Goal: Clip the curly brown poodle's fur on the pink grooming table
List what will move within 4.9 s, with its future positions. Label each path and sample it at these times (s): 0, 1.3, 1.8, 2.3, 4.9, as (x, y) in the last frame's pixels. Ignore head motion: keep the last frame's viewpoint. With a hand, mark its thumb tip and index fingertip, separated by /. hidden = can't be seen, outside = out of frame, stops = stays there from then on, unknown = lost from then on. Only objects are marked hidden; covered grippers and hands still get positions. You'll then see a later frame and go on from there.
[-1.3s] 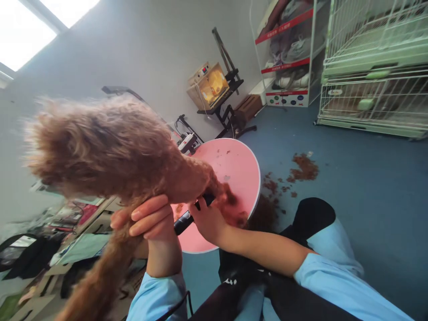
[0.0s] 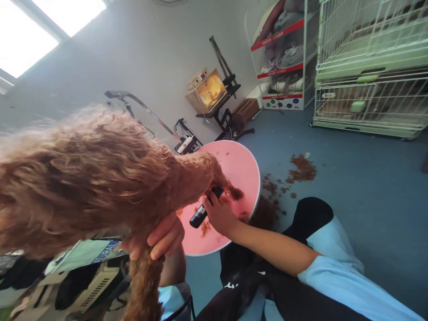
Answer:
curly brown poodle: (147, 183) (150, 184) (149, 185) (149, 186) (198, 185)
black and white electric clipper: (205, 207) (199, 205) (200, 206) (205, 201) (283, 194)
left hand: (123, 251)/(139, 254) (124, 249)/(140, 252) (127, 254)/(140, 261) (128, 269)/(137, 268) (229, 190)/(227, 187)
right hand: (213, 208)/(204, 198) (207, 203)/(200, 193) (207, 205)/(199, 196) (210, 202)/(203, 193) (275, 194)/(274, 193)

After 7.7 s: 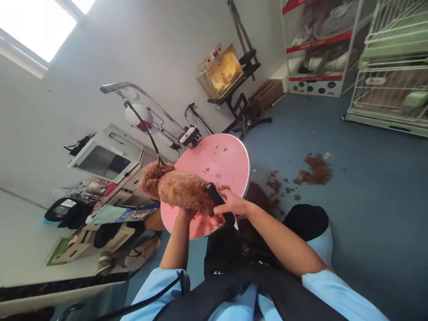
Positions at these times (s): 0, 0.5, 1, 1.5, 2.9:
curly brown poodle: hidden (170, 195) (174, 194) (174, 193) (191, 184)
black and white electric clipper: (221, 204) (234, 188) (231, 198) (225, 199) (264, 223)
right hand: (217, 209)/(219, 205) (225, 187)/(227, 187) (226, 202)/(230, 195) (216, 202)/(223, 193) (263, 213)/(260, 218)

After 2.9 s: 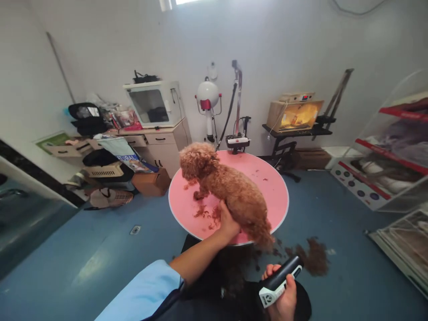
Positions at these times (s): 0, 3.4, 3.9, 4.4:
curly brown poodle: (227, 187) hidden hidden (235, 172)
black and white electric clipper: (281, 281) hidden hidden (262, 217)

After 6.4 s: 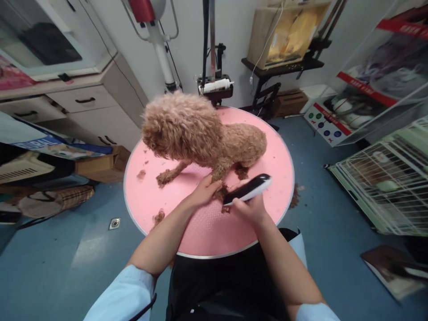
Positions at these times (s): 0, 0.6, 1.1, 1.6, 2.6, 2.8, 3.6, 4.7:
black and white electric clipper: (247, 190) (259, 189) (259, 191) (250, 188) (240, 188) (243, 189) (255, 191) (262, 196)
right hand: (231, 195)/(233, 186) (245, 196)/(248, 182) (246, 201)/(247, 185) (239, 201)/(238, 187) (225, 194)/(227, 186) unknown

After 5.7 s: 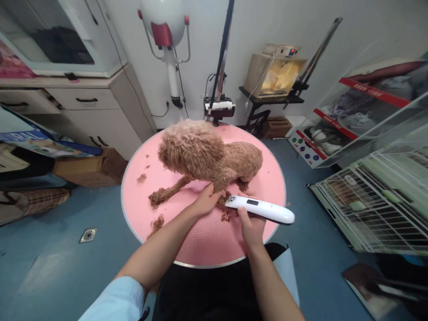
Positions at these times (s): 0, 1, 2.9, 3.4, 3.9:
black and white electric clipper: hidden (258, 215) (253, 201) (251, 202) (264, 197)

